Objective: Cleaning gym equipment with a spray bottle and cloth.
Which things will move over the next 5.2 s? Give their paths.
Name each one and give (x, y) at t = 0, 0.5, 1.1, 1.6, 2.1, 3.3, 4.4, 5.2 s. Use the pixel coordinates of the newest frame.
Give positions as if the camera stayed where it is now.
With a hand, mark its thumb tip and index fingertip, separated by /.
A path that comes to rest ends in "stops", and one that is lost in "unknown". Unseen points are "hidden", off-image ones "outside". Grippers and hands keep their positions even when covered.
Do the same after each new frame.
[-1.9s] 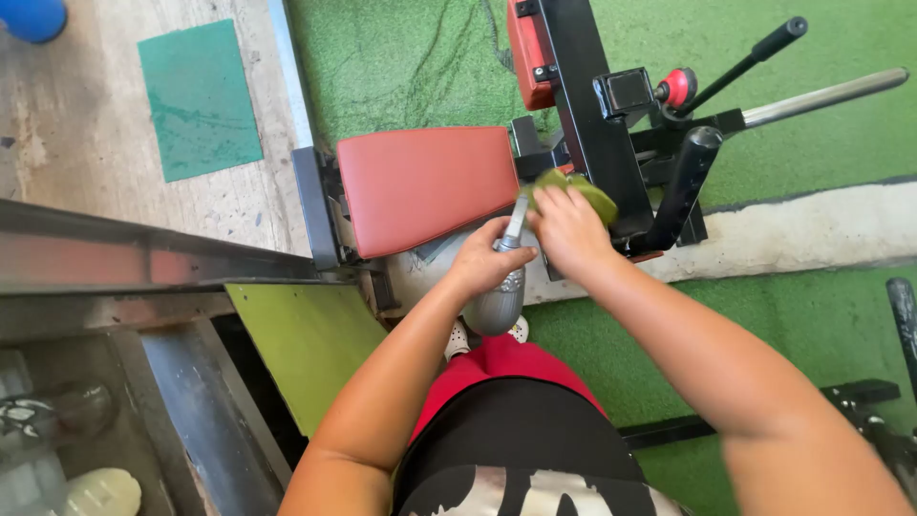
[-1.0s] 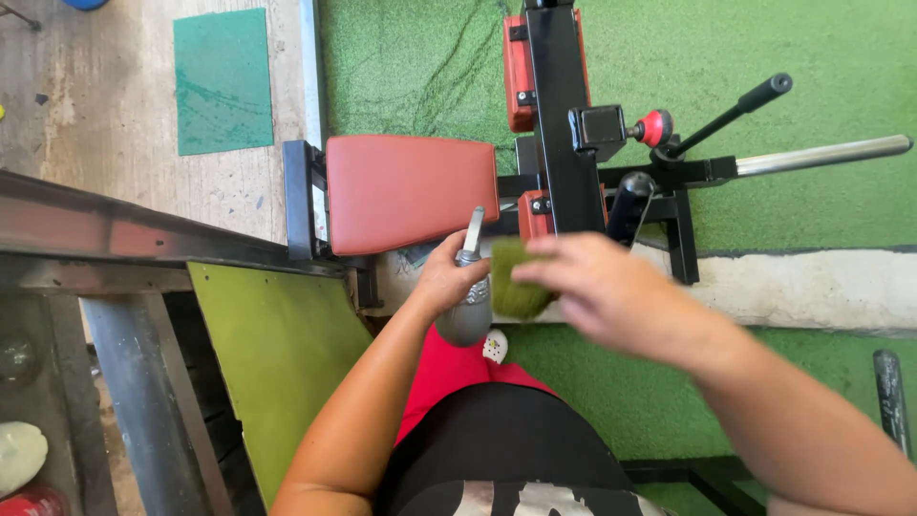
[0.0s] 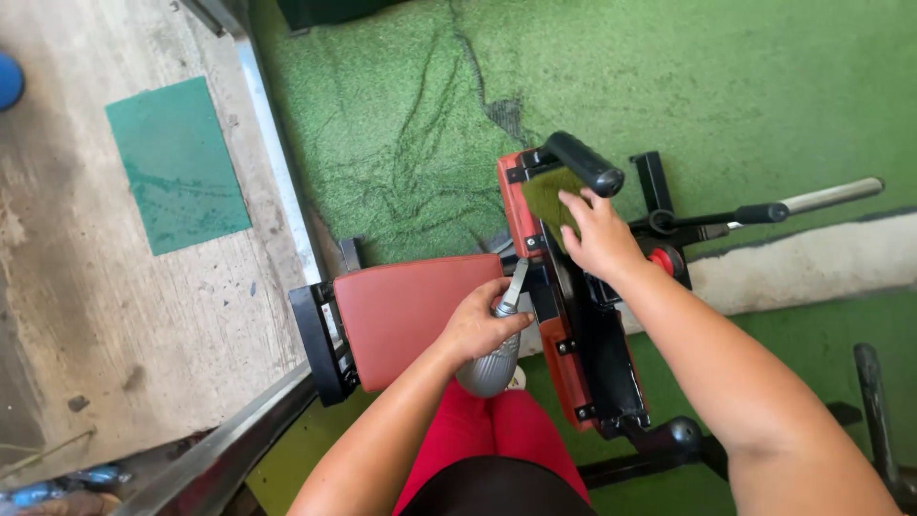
grey spray bottle: (494, 344) (523, 331) (531, 331) (457, 329) (453, 348) (463, 349) (454, 353) (495, 391)
olive green cloth: (555, 202) (593, 146) (597, 226) (527, 218) (514, 204) (537, 158) (561, 221) (574, 305)
left hand: (530, 320)/(517, 283) (561, 301)/(545, 266) (566, 298)/(547, 268) (482, 291)/(464, 263) (482, 312)/(468, 278) (494, 314)/(482, 276) (492, 327)/(486, 289) (524, 371)/(509, 335)
right hand: (567, 230)/(565, 193) (593, 165)/(597, 131) (614, 243)/(599, 229) (528, 243)/(514, 228) (510, 240)/(505, 226) (543, 164)/(529, 152) (523, 250)/(556, 207) (547, 344)/(556, 305)

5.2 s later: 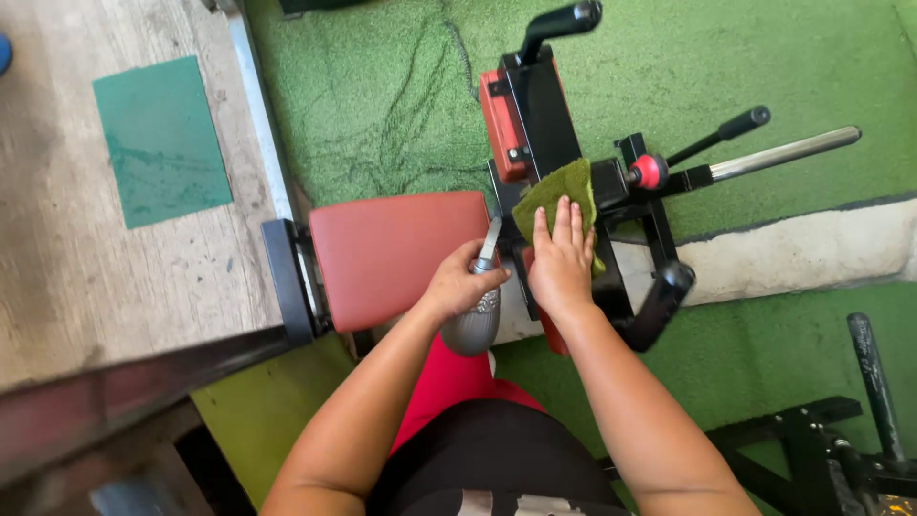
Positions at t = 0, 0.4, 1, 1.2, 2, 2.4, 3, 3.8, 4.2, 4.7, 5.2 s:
grey spray bottle: (477, 304) (495, 362) (442, 348) (438, 342) (406, 357) (365, 370) (366, 374) (362, 394) (348, 403) (361, 370) (418, 352)
olive green cloth: (559, 208) (577, 270) (495, 259) (496, 253) (476, 224) (363, 293) (374, 205) (319, 210) (289, 257) (352, 285) (493, 222)
left hand: (507, 275)/(492, 247) (527, 334)/(505, 298) (452, 313)/(439, 310) (450, 309)/(433, 296) (415, 324)/(394, 312) (374, 336)/(359, 323) (365, 341)/(343, 331) (355, 361)/(329, 358) (336, 372)/(312, 371) (355, 336)/(327, 327) (425, 321)/(400, 305)
right hand: (532, 254)/(540, 209) (564, 318)/(557, 275) (500, 257)/(498, 230) (500, 253)/(499, 227) (463, 249)/(470, 219) (384, 330)/(357, 319) (362, 235)/(355, 205) (331, 225)/(316, 207) (303, 286)/(270, 284) (365, 320)/(344, 303) (486, 237)/(490, 214)

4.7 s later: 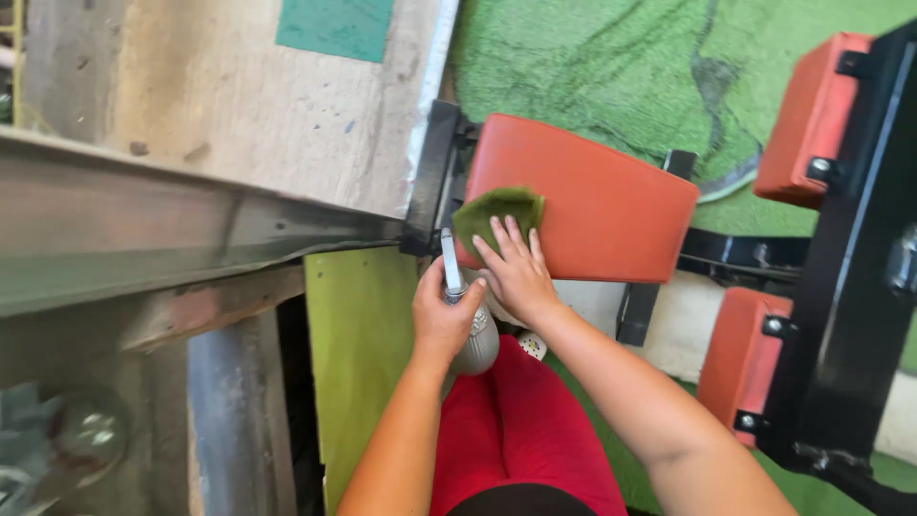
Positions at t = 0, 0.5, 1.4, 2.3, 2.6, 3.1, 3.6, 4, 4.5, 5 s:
grey spray bottle: (468, 321) (538, 337) (560, 357) (642, 408) (647, 415) (667, 426) (728, 449) (739, 457) (767, 435) (803, 406)
olive green cloth: (497, 221) (681, 232) (669, 294) (789, 280) (830, 166) (773, 448) (905, 454) (868, 301) (909, 442) (905, 116)
left hand: (482, 282)/(453, 254) (565, 308)/(542, 273) (602, 337)/(585, 293) (708, 400)/(690, 340) (711, 397)/(692, 341) (745, 420)/(726, 362) (803, 440)/(788, 387) (808, 434)/(791, 386) (844, 411)/(823, 356) (894, 376)/(860, 315)
right hand: (489, 266)/(479, 236) (661, 244)/(684, 221) (657, 322)/(662, 287) (752, 324)/(764, 296) (764, 213)/(783, 183) outside/(745, 488) (911, 490)/outside (837, 324)/(874, 287) (910, 458)/(891, 406) (863, 145)/(891, 83)

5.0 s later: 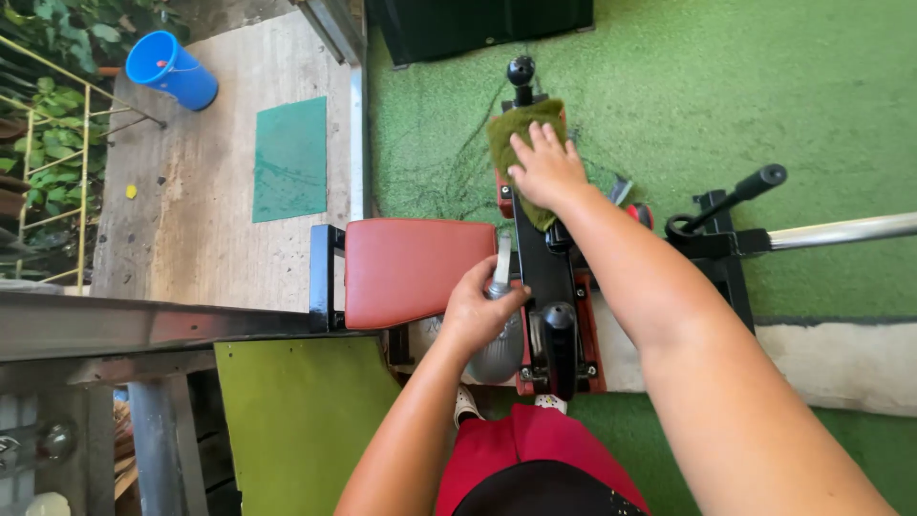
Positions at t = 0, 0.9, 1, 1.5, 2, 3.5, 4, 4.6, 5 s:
grey spray bottle: (496, 330) (494, 423) (495, 423) (476, 428) (422, 409) outside outside outside outside
olive green cloth: (526, 148) (592, 316) (591, 288) (606, 359) (472, 371) outside outside outside outside
left hand: (527, 292)/(513, 264) (523, 390)/(513, 365) (523, 392)/(513, 368) (512, 407)/(508, 382) (449, 386)/(452, 361) outside outside outside outside
right hand: (510, 170)/(512, 134) (581, 344)/(592, 313) (577, 304)/(587, 279) (615, 361)/(608, 348) (489, 370)/(481, 360) outside outside outside outside

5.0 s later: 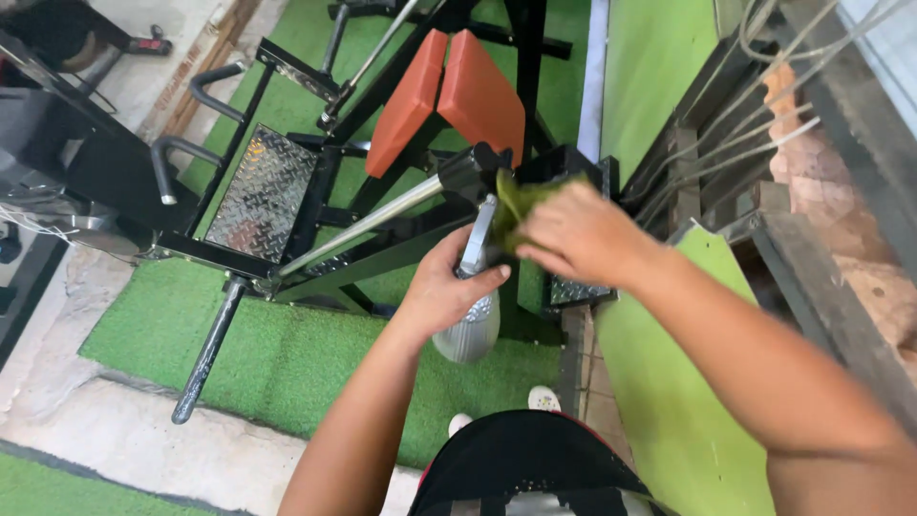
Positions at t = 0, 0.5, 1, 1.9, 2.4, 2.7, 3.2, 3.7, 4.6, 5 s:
grey spray bottle: (470, 301) (514, 297) (529, 315) (517, 331) (414, 286) (367, 278) (364, 291) (343, 295) (317, 311) (313, 307)
olive green cloth: (530, 212) (556, 180) (518, 254) (548, 264) (523, 155) (531, 159) (599, 205) (459, 249) (440, 229) (401, 230)
left hand: (505, 273)/(491, 227) (551, 267)/(527, 223) (557, 286)/(529, 247) (539, 299)/(505, 262) (445, 266)/(431, 216) (401, 268)/(407, 222) (400, 286)/(422, 246) (379, 284)/(391, 245) (346, 292)/(355, 261) (343, 290)/(355, 255)
right hand: (526, 249)/(528, 231) (565, 180)/(571, 144) (520, 243)/(513, 240) (569, 224)/(561, 220) (524, 163)/(528, 143) (512, 197)/(509, 176) (581, 224)/(597, 211) (435, 250)/(441, 235) (421, 250)/(423, 235) (406, 256)/(408, 256)

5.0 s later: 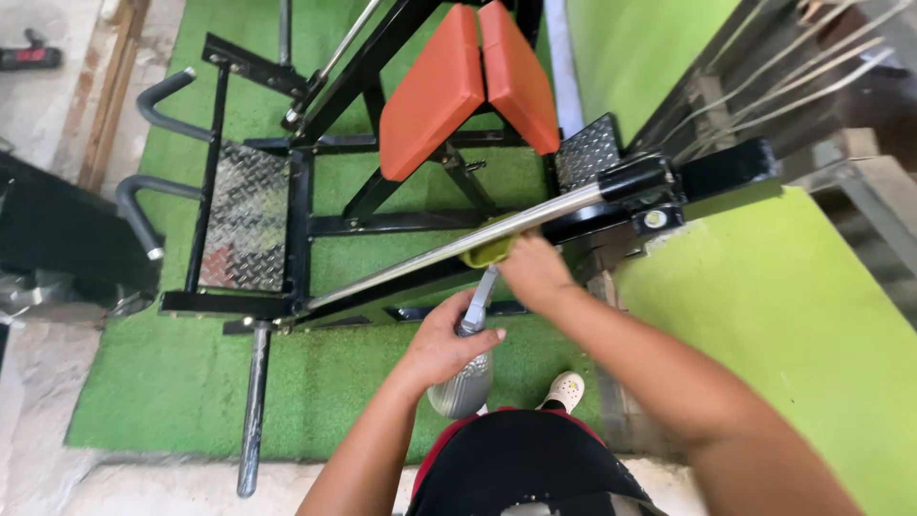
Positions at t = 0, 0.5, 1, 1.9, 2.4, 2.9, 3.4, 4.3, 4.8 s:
grey spray bottle: (464, 361) (530, 307) (542, 280) (416, 283) (362, 311) (359, 334) (358, 363) (389, 381) (333, 377)
olive green cloth: (494, 245) (696, 151) (696, 173) (523, 227) (443, 264) (445, 252) (497, 245) (414, 295) (343, 313)
left hand: (501, 337)/(485, 290) (579, 295)/(569, 241) (587, 261)/(565, 204) (454, 257)/(437, 219) (403, 291)/(405, 253) (397, 310)/(395, 276) (390, 329)/(378, 301) (403, 342)/(389, 331) (340, 346)/(334, 343)
right hand: (509, 273)/(506, 272) (719, 198)/(698, 178) (660, 175)/(655, 187) (546, 229)/(536, 208) (456, 261)/(444, 248) (442, 245)/(465, 256) (525, 279)/(504, 258) (437, 318)/(442, 312) (356, 327)/(360, 321)

